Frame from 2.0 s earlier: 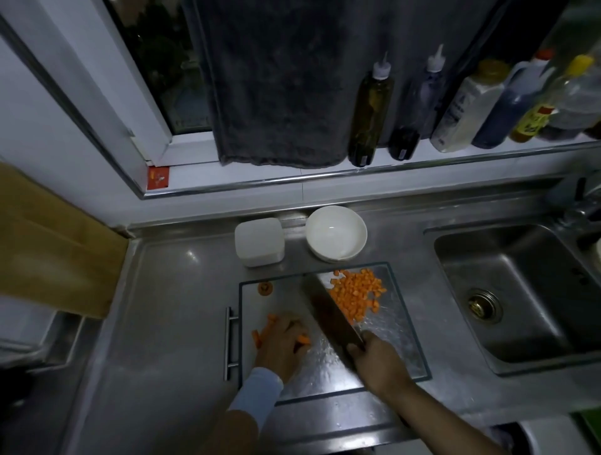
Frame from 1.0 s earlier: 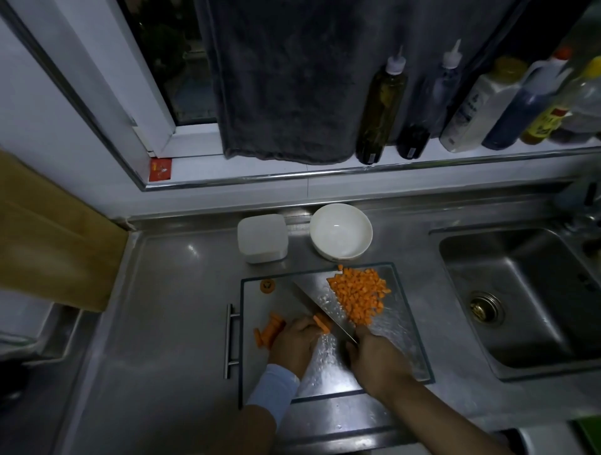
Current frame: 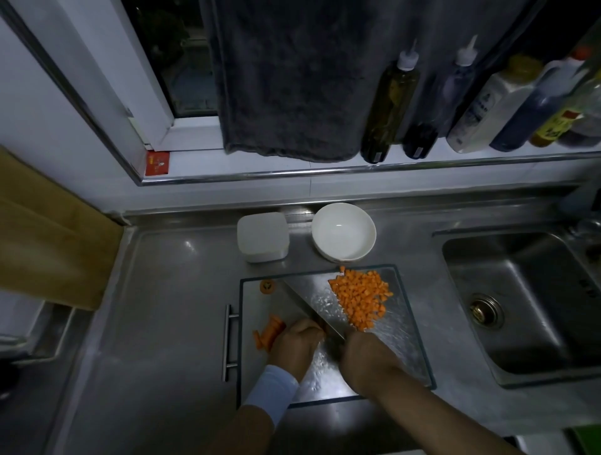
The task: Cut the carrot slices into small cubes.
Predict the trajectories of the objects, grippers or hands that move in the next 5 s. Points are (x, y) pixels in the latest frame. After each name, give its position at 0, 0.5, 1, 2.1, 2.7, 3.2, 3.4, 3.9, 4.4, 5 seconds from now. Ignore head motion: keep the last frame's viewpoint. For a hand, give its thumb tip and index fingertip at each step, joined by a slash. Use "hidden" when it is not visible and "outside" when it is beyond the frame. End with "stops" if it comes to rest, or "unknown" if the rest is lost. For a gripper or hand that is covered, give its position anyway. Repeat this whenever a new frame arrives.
steel cleaver: (315, 313) (314, 315) (314, 310) (315, 315) (319, 316) (337, 295) (339, 299) (331, 305) (328, 312) (326, 309)
left hand: (321, 373)/(327, 355) (316, 349)/(324, 342) (317, 355)/(324, 345) (313, 355)/(321, 344) (313, 346)/(319, 343) (320, 329)/(327, 313) (324, 327)/(326, 319) (323, 333)/(328, 324) (327, 324)/(326, 324) (324, 322)/(326, 325)
right hand: (342, 345)/(343, 341) (331, 347)/(335, 346) (335, 340)/(339, 339) (341, 350)/(342, 345) (340, 351)/(344, 348) (358, 326)/(361, 324) (360, 328)/(361, 327) (351, 335)/(353, 335) (352, 341)/(352, 337) (352, 343)/(354, 341)

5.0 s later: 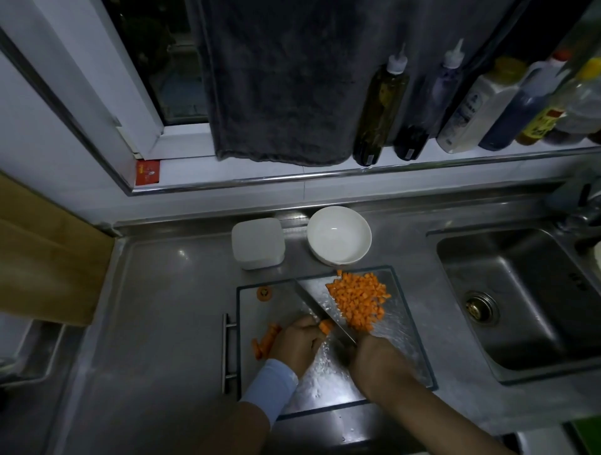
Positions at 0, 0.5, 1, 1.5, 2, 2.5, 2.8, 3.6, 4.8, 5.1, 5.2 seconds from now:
steel cleaver: (325, 314) (309, 297) (323, 318) (315, 306) (326, 322) (326, 328) (319, 315) (322, 319) (308, 310) stops
stack of carrot slices: (324, 327) (322, 327) (324, 329) (323, 328) (324, 330) (322, 322) (322, 324) (323, 332) (322, 315) stops
left hand: (324, 328)/(326, 331) (327, 346)/(330, 347) (326, 327)/(327, 326) (326, 322)/(329, 321) (327, 330)/(330, 327) (325, 349)/(329, 348) (320, 343)/(325, 344) (319, 348)/(326, 352) (315, 340)/(321, 345) (314, 336)/(319, 340) (313, 333)/(318, 338)
right hand: (352, 348)/(354, 345) (330, 330)/(335, 336) (355, 351)/(355, 345) (338, 340)/(343, 343) (350, 347)/(352, 347) (352, 357)/(354, 351) (343, 350)/(344, 350) (346, 353)/(348, 351) (329, 342)/(333, 342) stops

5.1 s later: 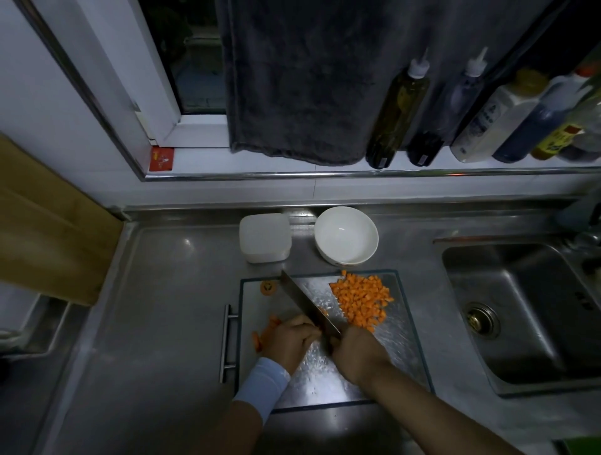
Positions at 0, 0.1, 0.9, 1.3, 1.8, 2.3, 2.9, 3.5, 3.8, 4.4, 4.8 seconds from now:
steel cleaver: (310, 305) (311, 305) (313, 313) (305, 302) (335, 300) (349, 288) (367, 259) (365, 311) (372, 342) (360, 341) (342, 332)
left hand: (315, 333)/(319, 338) (314, 330)/(319, 335) (313, 337)/(314, 345) (313, 342)/(319, 344) (305, 310)/(307, 309) (348, 322)/(349, 319) (365, 305)/(370, 310) (305, 276)/(322, 285) (358, 313)/(364, 313) (340, 305)/(348, 296) (279, 305)/(296, 297)
right hand: (330, 340)/(335, 343) (333, 337)/(338, 341) (336, 348)/(340, 344) (322, 335)/(325, 337) (359, 331)/(359, 330) (366, 323)/(364, 329) (385, 293)/(388, 306) (400, 326)/(393, 306) (389, 336)/(382, 315) (384, 338)/(386, 322) (370, 352)/(371, 358)

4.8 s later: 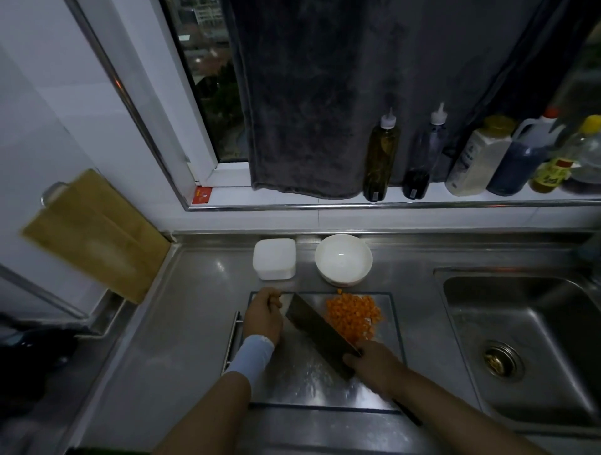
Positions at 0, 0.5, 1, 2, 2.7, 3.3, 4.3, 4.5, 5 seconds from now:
steel cleaver: (321, 334) (322, 315) (309, 314) (304, 319) (293, 324) (298, 325) (303, 325) (306, 309) (314, 305)
stack of carrot slices: (271, 337) (273, 337) (282, 333) (307, 336) (306, 341) hidden (304, 343) (304, 335) (306, 340)
left hand: (269, 306)/(284, 300) (263, 333)/(265, 321) (278, 332)/(277, 334) (296, 333)/(303, 333) (299, 336)/(306, 337) (299, 334)/(306, 338) (299, 341)/(301, 341) (297, 340)/(289, 326) (301, 336)/(307, 326)
right hand: (344, 355)/(345, 361) (337, 338)/(340, 344) (323, 338)/(327, 340) (317, 346)/(321, 346) (310, 354)/(315, 349) (318, 357)/(322, 351) (313, 355)/(321, 358) (322, 336)/(333, 344) (326, 333)/(335, 339)

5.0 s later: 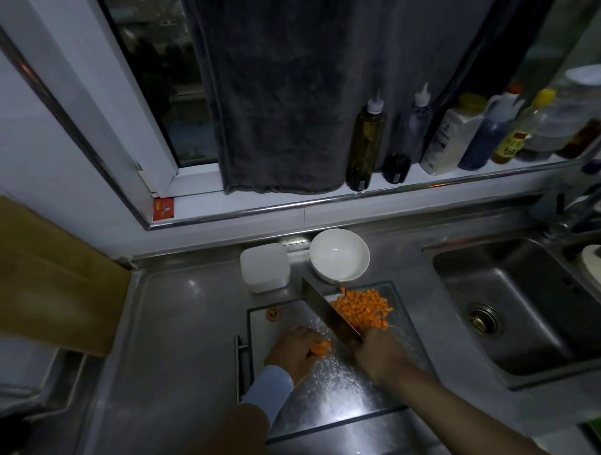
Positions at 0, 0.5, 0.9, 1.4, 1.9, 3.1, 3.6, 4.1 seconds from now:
steel cleaver: (330, 312) (325, 327) (321, 327) (314, 332) (317, 332) (322, 344) (314, 335) (317, 336)
left hand: (321, 349)/(323, 335) (311, 361)/(317, 352) (315, 366)/(317, 356) (317, 355)/(322, 355) (317, 358)/(320, 359) (316, 347)/(320, 342) (312, 360)/(316, 359) (316, 358)/(315, 360)
right hand: (351, 340)/(358, 343) (346, 354)/(349, 359) (340, 352)/(346, 357) (340, 356)/(346, 355) (346, 358)/(352, 357) (356, 376)/(357, 371) (342, 366)/(347, 367) (340, 365)/(345, 369)

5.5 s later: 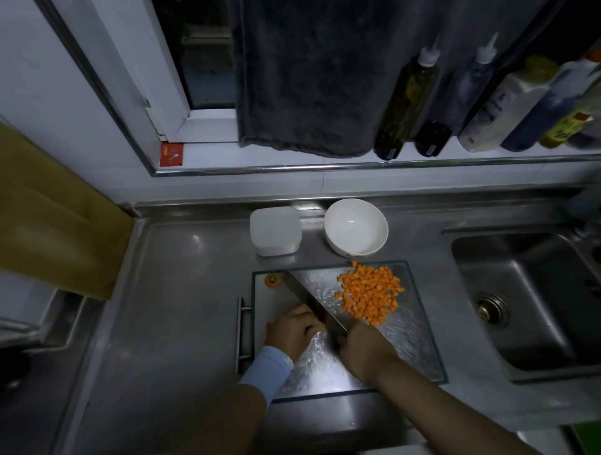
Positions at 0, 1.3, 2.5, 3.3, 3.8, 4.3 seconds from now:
steel cleaver: (315, 303) (314, 311) (344, 295) (401, 245) (386, 252) (390, 240)
left hand: (317, 326)/(321, 328) (311, 331)/(318, 330) (292, 335)/(295, 323) (368, 267)/(368, 263) (339, 266)/(352, 259) (368, 301)/(371, 292)
right hand: (339, 336)/(345, 341) (338, 344)/(343, 337) (363, 328)/(367, 336) (421, 278)/(424, 291) (411, 279)/(417, 292) (409, 273)/(408, 287)

